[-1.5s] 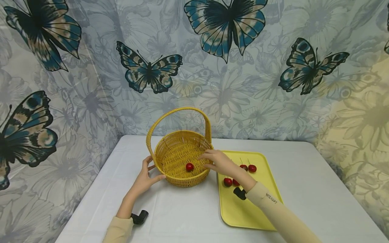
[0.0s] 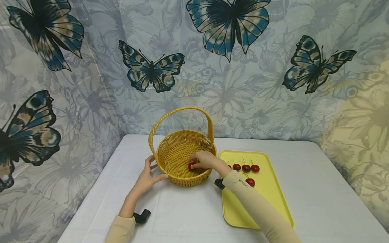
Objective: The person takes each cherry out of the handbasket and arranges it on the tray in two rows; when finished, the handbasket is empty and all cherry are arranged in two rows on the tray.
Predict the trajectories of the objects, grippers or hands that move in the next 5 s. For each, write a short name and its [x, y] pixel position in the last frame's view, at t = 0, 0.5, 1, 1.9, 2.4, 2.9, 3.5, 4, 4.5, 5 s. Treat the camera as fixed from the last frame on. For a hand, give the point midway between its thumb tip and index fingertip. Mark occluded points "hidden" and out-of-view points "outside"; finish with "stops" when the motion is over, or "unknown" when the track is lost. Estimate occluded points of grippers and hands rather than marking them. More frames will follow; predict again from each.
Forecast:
red cherry: [191, 166] [192, 163] [193, 158] [201, 157] [207, 157] [219, 160] [235, 165] [245, 169] [253, 174] [259, 180]
right hand: [195, 166] [195, 163] [196, 159] [204, 159] [210, 160] [222, 163] [237, 168] [248, 171] [258, 176] [264, 181]

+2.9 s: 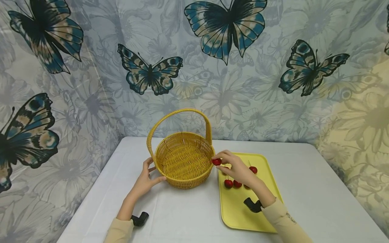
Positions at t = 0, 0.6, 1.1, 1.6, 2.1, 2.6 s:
red cherry: [217, 161] [233, 167] [242, 170] [251, 175] [256, 181] hidden
right hand: [220, 164] [235, 169] [246, 172] [256, 177] [262, 183] unknown

